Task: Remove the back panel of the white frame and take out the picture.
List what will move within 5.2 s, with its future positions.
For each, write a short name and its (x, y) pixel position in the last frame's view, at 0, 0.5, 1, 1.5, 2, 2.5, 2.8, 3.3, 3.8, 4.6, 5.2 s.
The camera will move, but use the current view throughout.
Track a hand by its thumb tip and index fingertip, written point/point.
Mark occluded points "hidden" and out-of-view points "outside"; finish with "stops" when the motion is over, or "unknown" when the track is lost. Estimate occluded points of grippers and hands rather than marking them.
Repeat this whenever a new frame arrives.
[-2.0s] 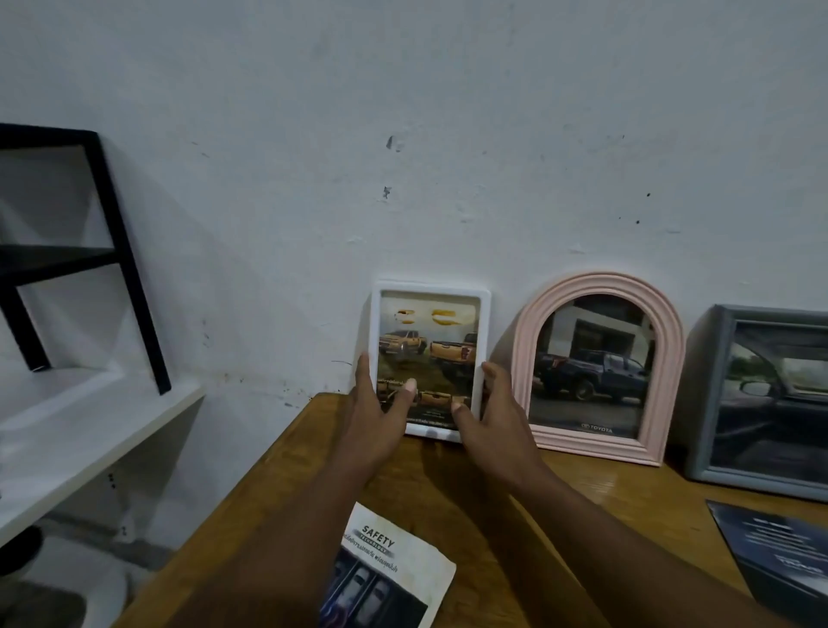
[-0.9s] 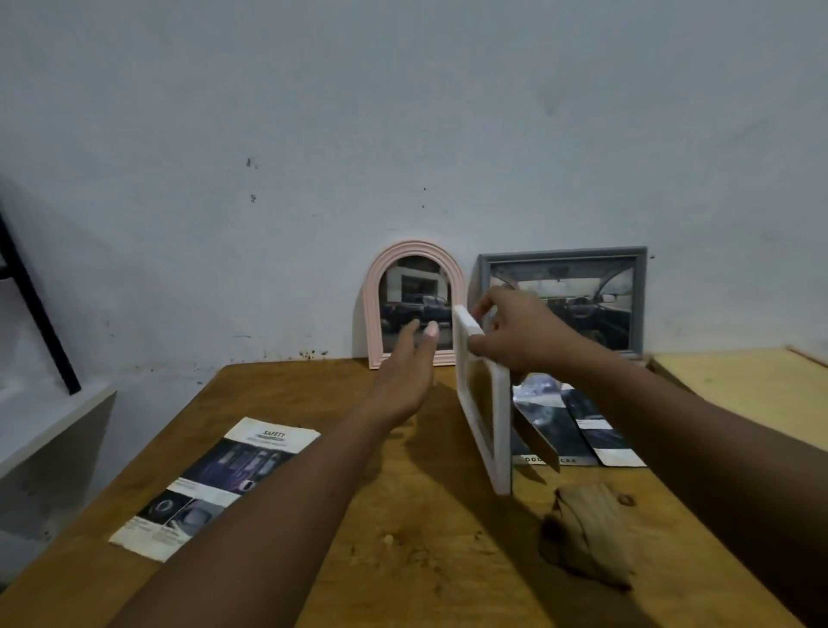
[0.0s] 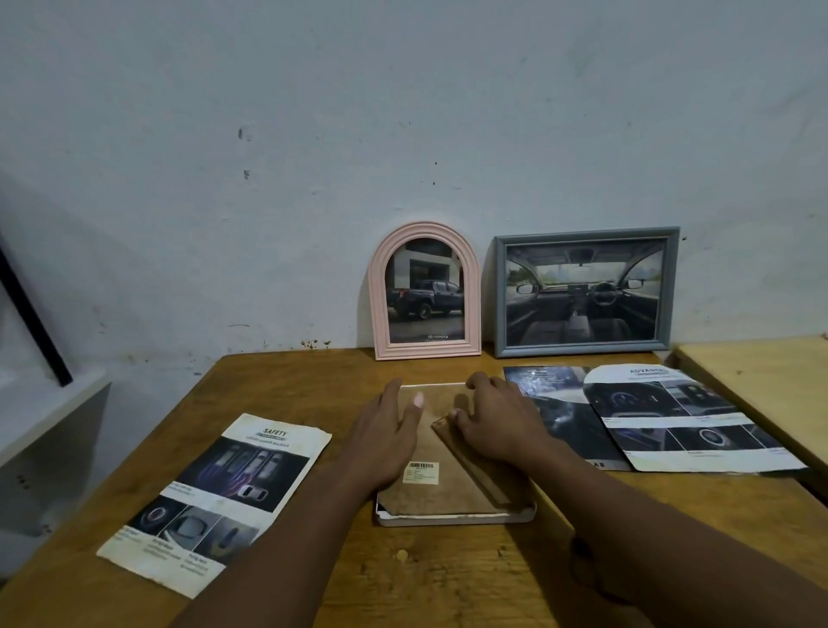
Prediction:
white rectangular picture frame: (454, 456) (409, 449) stops
brown back panel with stand: (454, 451) (453, 451) (452, 442) (438, 421) (516, 353) (552, 428) (543, 437) stops
Safety picture with orange truck on reverse: (220, 497) (220, 497) (220, 497) (220, 497) (220, 497) (220, 497) (220, 497) (212, 507) (211, 507) (410, 390) (680, 412)
left hand: (420, 395)/(402, 374) (409, 398)/(394, 381) (424, 397)/(393, 373) (420, 394)/(375, 345) (499, 352)/(457, 293) (529, 438)/(507, 377) (506, 420)/(484, 366) (252, 459)/(243, 426) (244, 468)/(221, 434) (391, 380)/(368, 355) (668, 427)/(637, 381)
right hand: (449, 408)/(466, 381) (442, 395)/(472, 376) (460, 364)/(482, 352) (481, 351)/(493, 337) (547, 322)/(550, 303) (566, 394)/(567, 386) (523, 390)/(535, 373) (285, 460)/(300, 413) (266, 484)/(292, 413) (443, 340)/(452, 291) (708, 380)/(698, 344)

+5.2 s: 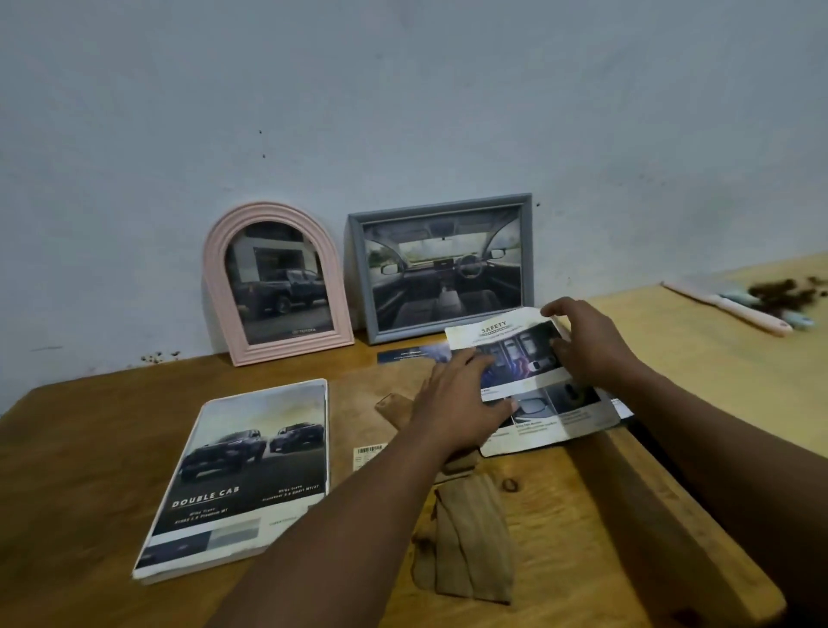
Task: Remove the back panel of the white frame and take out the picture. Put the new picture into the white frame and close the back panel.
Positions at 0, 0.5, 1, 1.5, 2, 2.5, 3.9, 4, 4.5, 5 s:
Double Cab picture with two trucks: (247, 466) (247, 466) (247, 466) (246, 467) (253, 463) (271, 420) (446, 406) (445, 406) (454, 389) (460, 388)
Safety picture with orange truck on reverse: (528, 381) (520, 394) (517, 392) (517, 392) (517, 392) (517, 392) (531, 383) (530, 380) (511, 255) (310, 393)
left hand: (519, 396)/(494, 353) (443, 380)/(434, 344) (217, 442)/(199, 407) (220, 444)/(210, 408) (221, 446)/(214, 410) (227, 405)/(218, 370) (442, 417)/(429, 385) (443, 418)/(430, 384) (438, 399)/(426, 359) (274, 362)/(231, 324)
right hand: (555, 343)/(547, 309) (469, 355)/(469, 332) (269, 437)/(284, 384) (270, 435)/(287, 380) (274, 432)/(290, 378) (291, 364)/(298, 314) (505, 375)/(553, 329) (517, 369)/(546, 325) (521, 230)/(533, 187) (354, 351)/(372, 321)

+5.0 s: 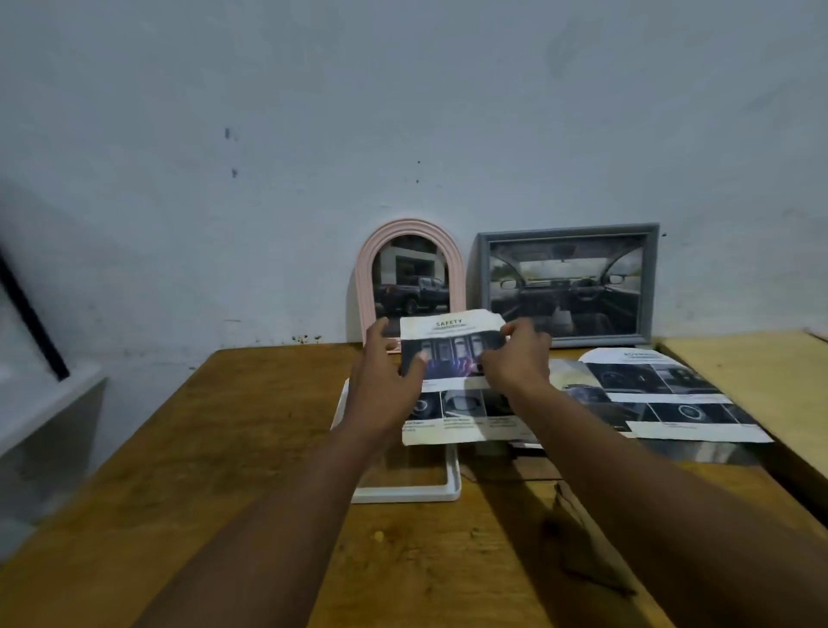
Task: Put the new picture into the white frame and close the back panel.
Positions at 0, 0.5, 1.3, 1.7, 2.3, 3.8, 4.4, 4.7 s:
brown back panel with stand: (517, 453) (517, 453) (517, 453) (517, 453) (517, 453) (512, 423) (462, 410) (396, 437)
Double Cab picture with two trucks: (582, 404) (582, 404) (582, 404) (557, 404) (626, 401) (659, 410) stops
Safety picture with orange truck on reverse: (459, 377) (386, 431) stops
left hand: (421, 350)/(390, 314) (362, 425)/(358, 392) (376, 434)/(366, 397) (417, 403)/(403, 367) (548, 423)/(551, 397) (387, 428)/(369, 396) (360, 387)/(352, 372) (333, 387)/(329, 372)
right hand: (484, 351)/(502, 327) (397, 430)/(414, 395) (402, 418)/(416, 398) (533, 395)/(586, 363) (652, 387)/(673, 357) (492, 406)/(537, 383) (453, 387)/(469, 379) (387, 425)/(405, 393)

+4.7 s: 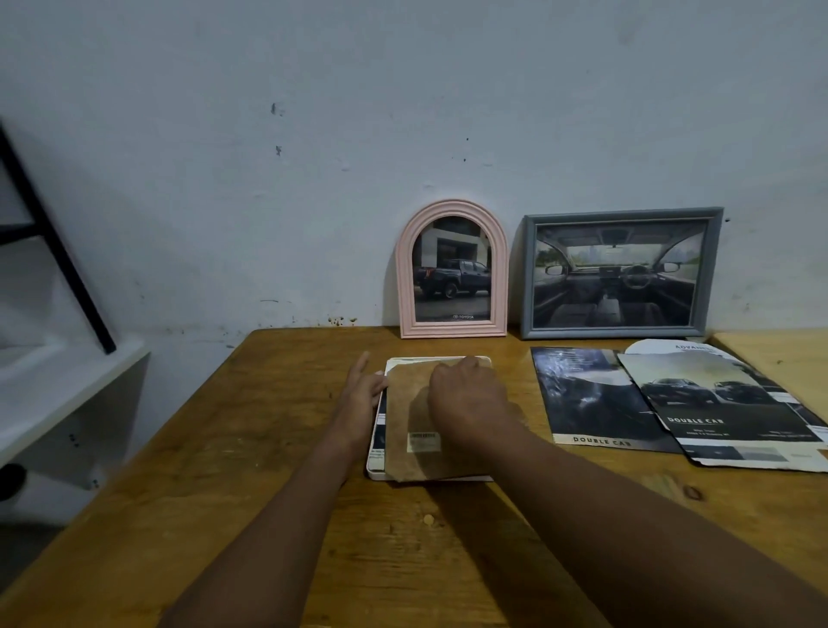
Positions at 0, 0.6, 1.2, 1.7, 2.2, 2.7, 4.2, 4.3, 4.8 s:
white rectangular picture frame: (435, 417) (435, 417) (435, 417) (435, 417) (435, 417) (435, 417) (435, 417) (435, 417) (463, 411)
brown back panel with stand: (448, 421) (435, 414) (449, 413) (458, 413) stops
left hand: (377, 369)/(370, 354) (392, 374)/(382, 349) (418, 405)/(403, 371) (426, 405)/(408, 378) (443, 400)/(422, 364) (447, 390)/(425, 353) (440, 380)/(423, 340) (438, 378)/(422, 342) (450, 378)/(433, 341)
right hand: (431, 409)/(448, 377) (428, 399)/(442, 371) (421, 402)/(454, 366) (473, 380)/(483, 374) (459, 395)/(471, 379) (455, 389)/(461, 385) (466, 379)/(479, 365) (472, 375)/(490, 362) (495, 361)/(504, 356)

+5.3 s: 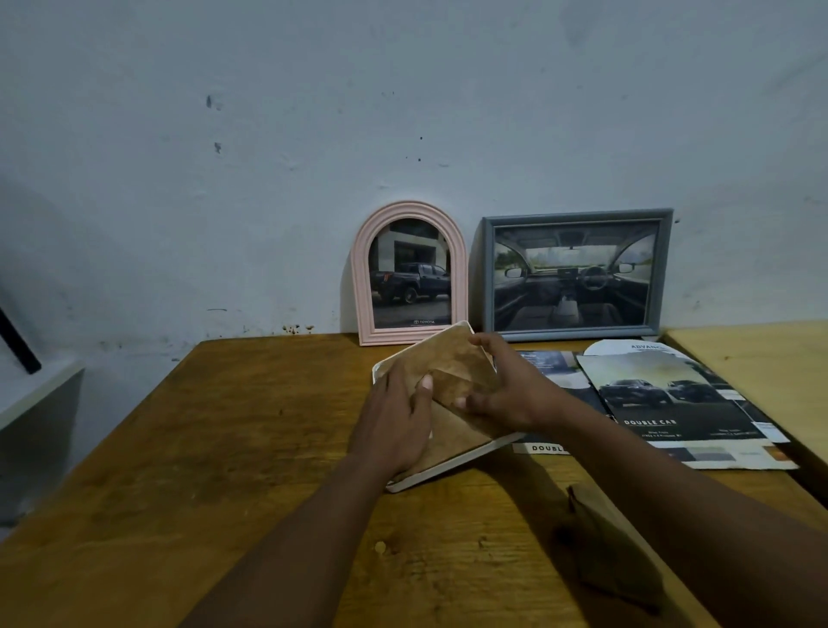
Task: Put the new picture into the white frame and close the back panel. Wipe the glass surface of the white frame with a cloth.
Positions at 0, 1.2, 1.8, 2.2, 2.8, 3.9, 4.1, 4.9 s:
white rectangular picture frame: (442, 405) (404, 406) (420, 430) (429, 432) stops
Safety picture with orange truck on reverse: hidden (404, 404) (420, 428) (430, 428) (430, 434) stops
brown wiping cloth: (611, 546) (611, 546) (611, 546) (611, 546) (621, 607) (366, 390) (373, 393) (379, 408)
left hand: (433, 374)/(411, 353) (362, 378)/(368, 376) (379, 404)/(366, 396) (412, 415)/(394, 385) (457, 492)/(448, 449) (363, 395)/(342, 346) (367, 403)/(352, 344) (368, 381)/(353, 351)
right hand: (455, 400)/(466, 334) (435, 389)/(446, 379) (456, 415)/(462, 390) (492, 432)/(490, 401) (559, 531)/(552, 472) (376, 402)/(362, 382) (392, 412)/(375, 380) (382, 417)/(375, 390)

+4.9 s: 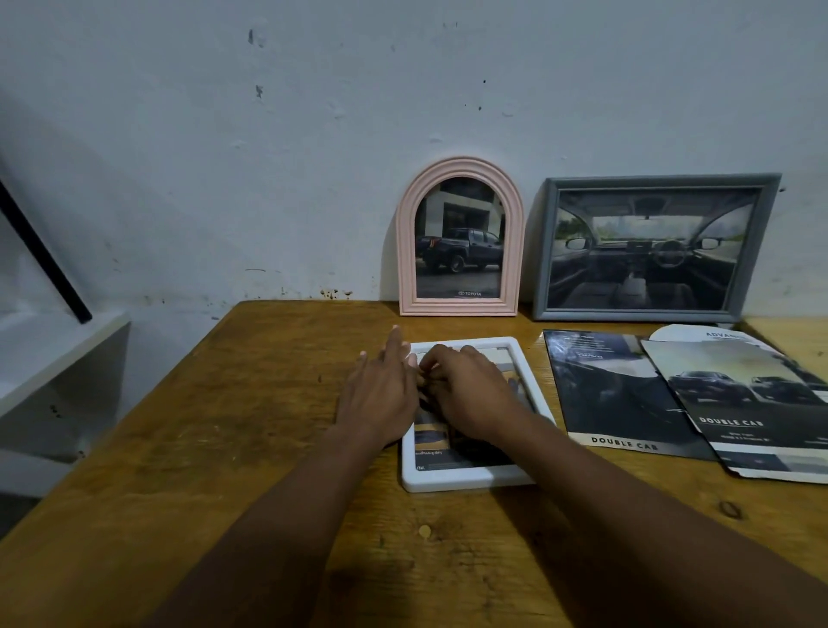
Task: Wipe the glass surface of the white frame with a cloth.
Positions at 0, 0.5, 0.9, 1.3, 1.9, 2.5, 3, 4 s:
white rectangular picture frame: (474, 412) (477, 411) (474, 409) (477, 408) (474, 409) (478, 413) (471, 412) (474, 430)
brown wiping cloth: (431, 386) (457, 406) (495, 436) (434, 463) (534, 464) (503, 364) (539, 448) (466, 535)
left hand: (413, 354)/(397, 321) (414, 355)/(397, 325) (413, 354)/(396, 328) (415, 354)/(398, 328) (419, 356)/(404, 329) (455, 378)/(431, 344) (455, 378)/(432, 357) (486, 504)/(482, 432)
right hand: (426, 393)/(419, 364) (460, 396)/(461, 374) (505, 424)/(494, 408) (438, 457)/(426, 432) (535, 441)/(513, 437) (507, 348)/(493, 341) (548, 427)/(533, 421) (506, 407)/(518, 380)

